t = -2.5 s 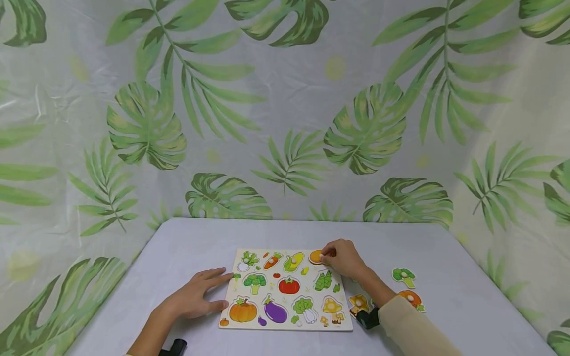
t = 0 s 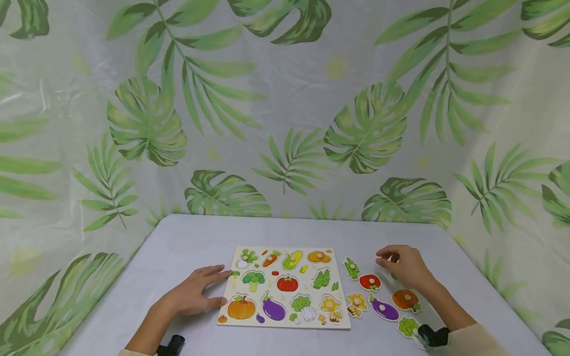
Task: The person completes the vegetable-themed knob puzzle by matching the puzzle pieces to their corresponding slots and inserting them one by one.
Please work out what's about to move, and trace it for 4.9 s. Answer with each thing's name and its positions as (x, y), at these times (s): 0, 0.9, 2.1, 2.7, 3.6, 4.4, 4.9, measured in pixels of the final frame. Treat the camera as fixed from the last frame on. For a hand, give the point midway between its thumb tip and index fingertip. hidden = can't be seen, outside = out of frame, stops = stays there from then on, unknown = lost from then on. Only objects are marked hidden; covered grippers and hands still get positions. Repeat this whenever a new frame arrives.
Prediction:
green broccoli puzzle piece: hidden (402, 276) (403, 276) (400, 274) (377, 264) (344, 258) (319, 260)
right hand: (379, 259) (400, 271) (403, 274) (401, 271) (379, 262) (347, 257) (324, 259)

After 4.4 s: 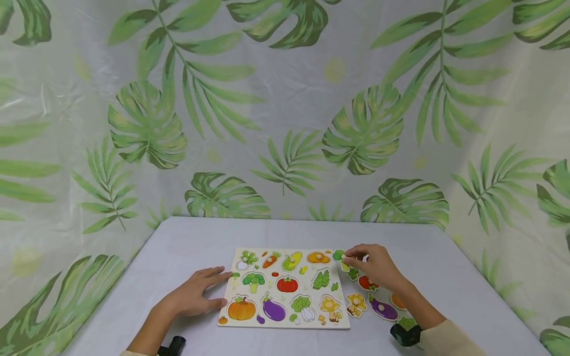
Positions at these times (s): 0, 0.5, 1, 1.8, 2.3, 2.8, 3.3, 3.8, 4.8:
green broccoli puzzle piece: (343, 258) (318, 260) (302, 260) (279, 266) (264, 275) (253, 279) stops
right hand: (346, 258) (323, 260) (308, 260) (285, 266) (270, 273) (259, 276) (256, 278) (257, 280) (284, 271)

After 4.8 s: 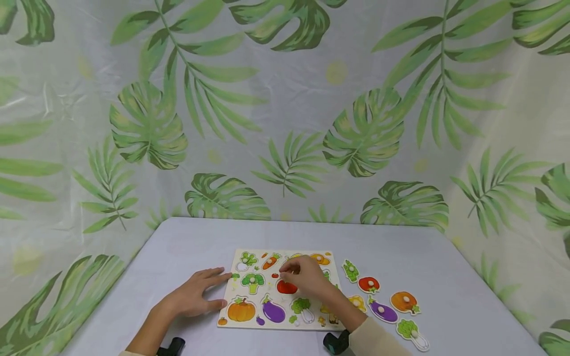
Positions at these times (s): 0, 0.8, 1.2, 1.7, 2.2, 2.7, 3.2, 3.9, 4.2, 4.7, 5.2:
red tomato puzzle piece: (369, 285) hidden hidden (369, 285) (369, 284) (371, 283) (369, 280) (352, 274) (341, 274) (324, 274) (309, 276)
right hand: (284, 272) (332, 273) (357, 274) (372, 282) (372, 285) (373, 281) (371, 277) (353, 271) (343, 270) (326, 272) (311, 273)

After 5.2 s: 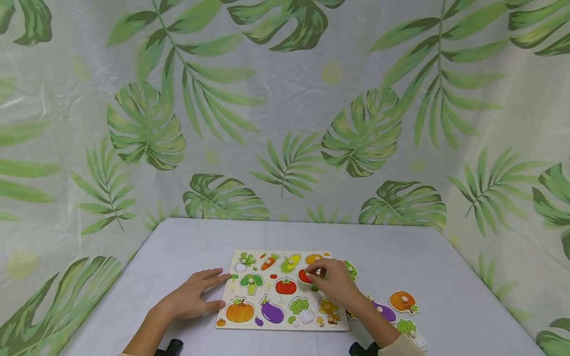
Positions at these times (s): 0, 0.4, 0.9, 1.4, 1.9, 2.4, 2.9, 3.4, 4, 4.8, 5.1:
red tomato puzzle piece: (307, 276) (300, 278) (290, 282) (285, 285) stops
right hand: (310, 273) (303, 275) (293, 278) (286, 282) (286, 282) (287, 281) (293, 278) (306, 274) (331, 265) (350, 268) (352, 268)

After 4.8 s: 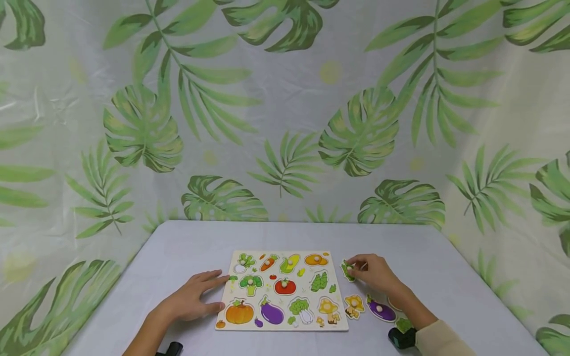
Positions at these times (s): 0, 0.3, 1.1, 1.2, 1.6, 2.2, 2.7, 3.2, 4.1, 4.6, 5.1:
green pea pod puzzle piece: (347, 270) (348, 270) (350, 270) (351, 270) (354, 271) (345, 274) (333, 277) (324, 281) stops
right hand: (349, 267) (351, 268) (353, 267) (355, 267) (357, 269) (347, 271) (336, 274) (328, 278) (322, 279) stops

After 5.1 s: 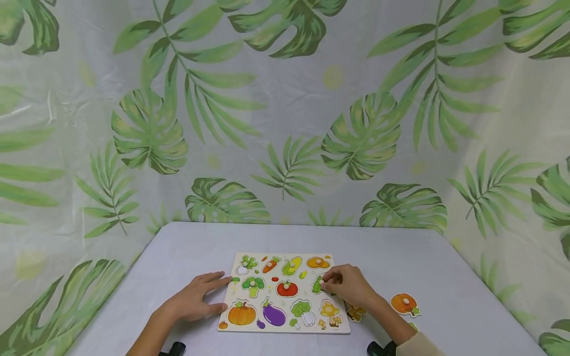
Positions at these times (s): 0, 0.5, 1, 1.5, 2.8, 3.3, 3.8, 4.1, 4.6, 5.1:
orange pumpkin puzzle piece: (404, 305) (404, 305) (404, 305) (404, 305) (401, 297) (391, 288) (371, 280) (357, 279) (337, 278) (317, 279)
right hand: (325, 282) (337, 278) (360, 279) (390, 284) (399, 292) (392, 285) (371, 279) (358, 277) (337, 276) (318, 277)

